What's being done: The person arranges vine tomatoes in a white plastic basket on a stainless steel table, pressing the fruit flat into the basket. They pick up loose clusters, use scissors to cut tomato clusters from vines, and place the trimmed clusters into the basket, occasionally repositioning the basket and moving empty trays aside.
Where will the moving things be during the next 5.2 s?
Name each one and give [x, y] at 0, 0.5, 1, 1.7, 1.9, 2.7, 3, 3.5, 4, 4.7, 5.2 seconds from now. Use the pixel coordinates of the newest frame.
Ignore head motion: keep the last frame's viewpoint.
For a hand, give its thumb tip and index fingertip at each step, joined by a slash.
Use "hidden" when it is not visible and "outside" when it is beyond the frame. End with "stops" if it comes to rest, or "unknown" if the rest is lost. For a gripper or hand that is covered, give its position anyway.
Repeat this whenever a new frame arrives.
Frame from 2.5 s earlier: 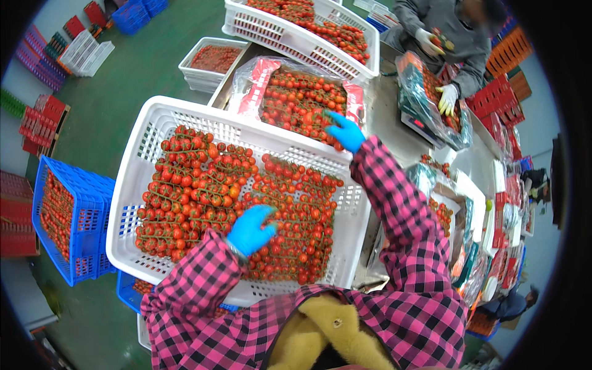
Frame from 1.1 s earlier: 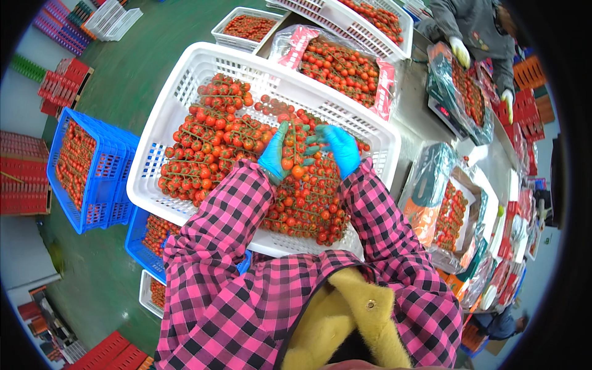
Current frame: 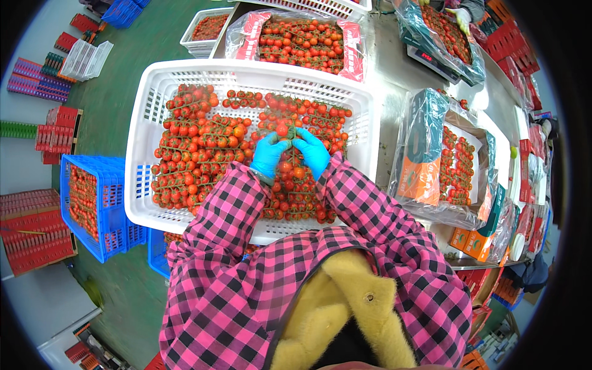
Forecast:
red-handled scissors: hidden hidden [395, 186] [376, 222] [371, 215] [376, 189] [367, 206] [370, 200] [366, 200] hidden hidden
vine tomato cluster: [287, 143] [335, 129] [323, 131] [310, 166] [298, 163] [277, 134] [279, 43] hidden hidden hidden hidden
vine tomato cluster: hidden hidden hidden hidden hidden hidden hidden hidden [309, 122] [298, 157] [280, 148]
left hand: [287, 141]/[290, 131] [286, 133]/[281, 124] [302, 131]/[310, 123] [307, 174]/[313, 151] [296, 176]/[297, 147] [273, 126]/[282, 114] [280, 40]/[272, 35] [298, 55]/[299, 49] [304, 123]/[300, 115] [277, 133]/[287, 134] [250, 134]/[283, 127]
right hand: [294, 140]/[292, 128] [338, 111]/[320, 105] [339, 118]/[324, 108] [386, 238]/[383, 217] [376, 232]/[373, 208] [370, 207]/[378, 181] [360, 223]/[372, 203] [358, 209]/[376, 193] [358, 213]/[370, 193] [301, 165]/[292, 153] [297, 104]/[297, 102]

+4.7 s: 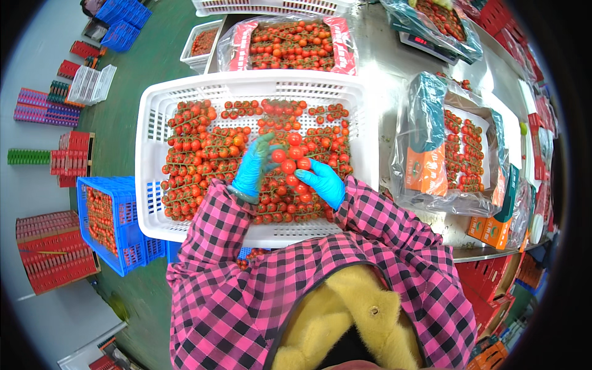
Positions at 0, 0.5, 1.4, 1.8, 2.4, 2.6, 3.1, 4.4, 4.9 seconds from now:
vine tomato cluster: [293, 163] [275, 156] [244, 147] [356, 140] [405, 100] [411, 95] hidden hidden hidden
vine tomato cluster: [282, 108] [281, 110] [310, 112] [434, 167] [462, 108] [437, 102] hidden hidden hidden
short vine tomato cluster: [240, 109] [240, 109] [240, 109] [240, 109] [240, 109] [240, 109] [240, 109] [222, 115] [203, 162]
vine tomato cluster: hidden hidden hidden hidden hidden hidden hidden [192, 111] [178, 120]
left hand: [268, 142]/[281, 141] [244, 145]/[277, 134] [221, 134]/[240, 124] [352, 120]/[363, 110] [409, 108]/[406, 96] [412, 101]/[411, 89] [407, 124]/[404, 122] [263, 153]/[259, 145] [195, 159]/[202, 153]
right hand: [296, 171]/[289, 159] [294, 109]/[294, 106] [315, 101]/[304, 100] [437, 152]/[417, 141] [454, 114]/[452, 94] [435, 102]/[432, 92] [428, 124]/[427, 119] [236, 114]/[231, 108] [192, 125]/[180, 117]

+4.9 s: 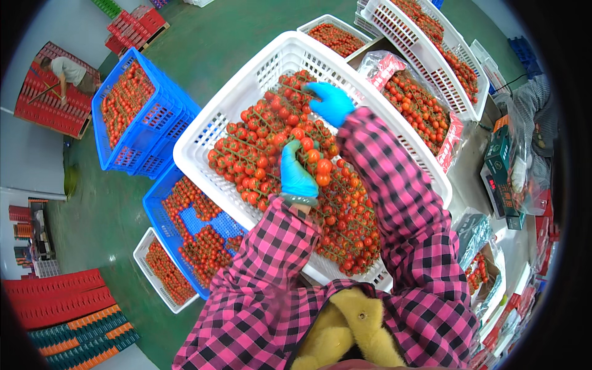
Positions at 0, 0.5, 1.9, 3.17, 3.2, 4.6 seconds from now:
red-handled scissors: [394, 290] [394, 290] [394, 290] [383, 291] [383, 294] [402, 284]
short vine tomato cluster: [316, 161] [329, 166] hidden hidden hidden hidden
vine tomato cluster: [298, 85] [374, 153] hidden hidden hidden hidden
vine tomato cluster: hidden hidden hidden [381, 262] [381, 264] [376, 223]
left hand: [292, 141]/[303, 141] [305, 138]/[316, 138] [391, 337]/[392, 331] [396, 240]/[401, 248] [394, 238]/[401, 247] [380, 215]/[380, 206]
right hand: [311, 105]/[304, 86] [375, 145]/[363, 133] [419, 278]/[415, 270] [377, 309]/[385, 289] [377, 314]/[384, 293] [389, 307]/[408, 283]

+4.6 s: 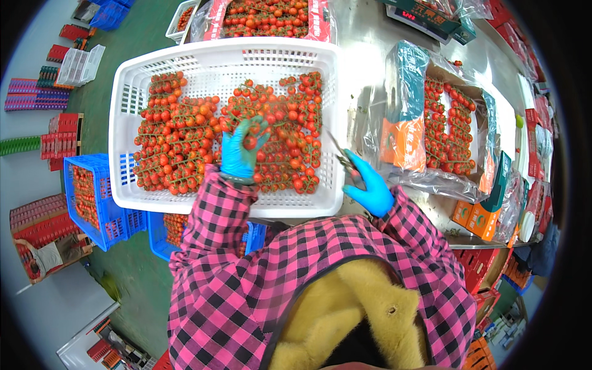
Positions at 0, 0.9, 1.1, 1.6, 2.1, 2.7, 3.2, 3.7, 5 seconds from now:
red-handled scissors: [346, 161] [349, 196] [346, 193] [342, 184] [356, 185] [316, 155] [356, 156] [358, 178] hidden
large white plastic basket: [228, 131] [228, 131] [228, 131] [228, 131] [228, 131] [228, 131] [228, 131] [228, 131] [230, 116]
vine tomato cluster: [254, 129] [252, 40] hidden hidden hidden hidden hidden hidden hidden
vine tomato cluster: hidden hidden hidden [310, 119] [278, 126] [273, 108] [243, 96] [238, 16] hidden
left hand: [246, 122]/[249, 114] [253, 35]/[262, 29] [294, 44]/[296, 39] [303, 125]/[308, 123] [266, 106]/[279, 101] [263, 104]/[270, 92] [234, 90]/[233, 81] [241, 13]/[244, 8] [239, 54]/[226, 52]
right hand: [345, 190]/[349, 155] [347, 207]/[355, 184] [345, 202]/[354, 179] [344, 198]/[350, 173] [355, 190]/[356, 165] [322, 180]/[317, 166] [351, 176]/[358, 147] [365, 208]/[358, 197] [261, 59]/[241, 49]

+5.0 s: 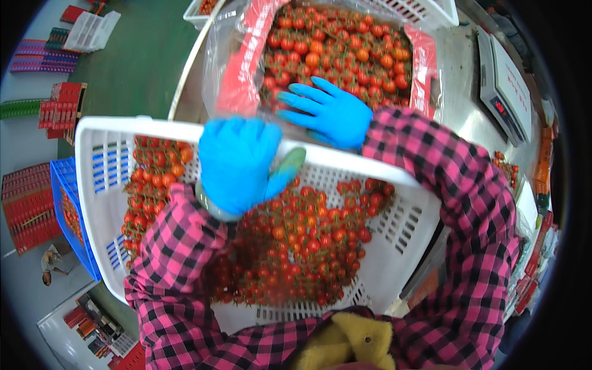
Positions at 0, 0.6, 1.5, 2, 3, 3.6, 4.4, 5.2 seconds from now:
red-handled scissors: hidden hidden [374, 299] [380, 307] [398, 290] [369, 303] stops
vine tomato cluster: hidden hidden [332, 286] [318, 294] [326, 292] [440, 319] hidden hidden
vine tomato cluster: hidden hidden hidden hidden hidden hidden [275, 256] [267, 198]
left hand: [291, 152]/[268, 143] [271, 190]/[267, 170] [326, 283]/[349, 263] [319, 286]/[335, 267] [319, 277]/[347, 272] [420, 349]/[433, 314] [282, 315]/[294, 305] [240, 264]/[257, 253]
right hand: [314, 126]/[288, 105] [368, 200]/[356, 188] [367, 302]/[377, 287] [374, 322]/[384, 300] [387, 312]/[400, 287] [431, 329]/[462, 300] [368, 262]/[358, 252] [282, 192]/[280, 177]

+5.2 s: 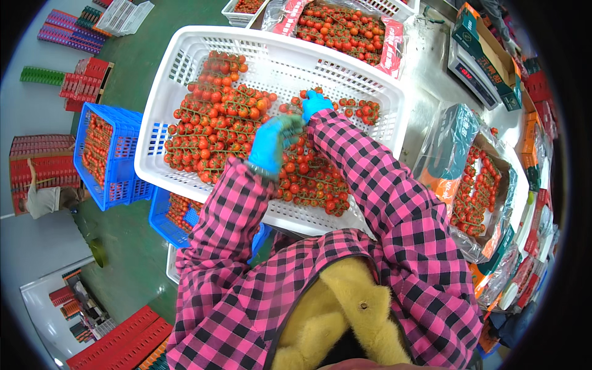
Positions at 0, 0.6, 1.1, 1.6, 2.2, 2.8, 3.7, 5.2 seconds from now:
red-handled scissors: [378, 234] [377, 234] [392, 233] [367, 188] [365, 183] [386, 240] hidden hidden
vine tomato cluster: [301, 100] [333, 122] [345, 151] [347, 166] [341, 155] [352, 151] [330, 6] hidden
left hand: [285, 118]/[297, 118] [303, 103]/[319, 98] [318, 130]/[327, 120] [335, 149]/[343, 137] [328, 141]/[334, 129] [314, 127]/[345, 125] [265, 113]/[278, 113] [248, 89]/[261, 90]
right hand: [307, 114]/[306, 105] [382, 230]/[381, 233] [393, 249]/[400, 225] [382, 210]/[376, 186] [377, 207]/[369, 180] [392, 256]/[394, 237] [338, 13]/outside [338, 104]/[344, 89]

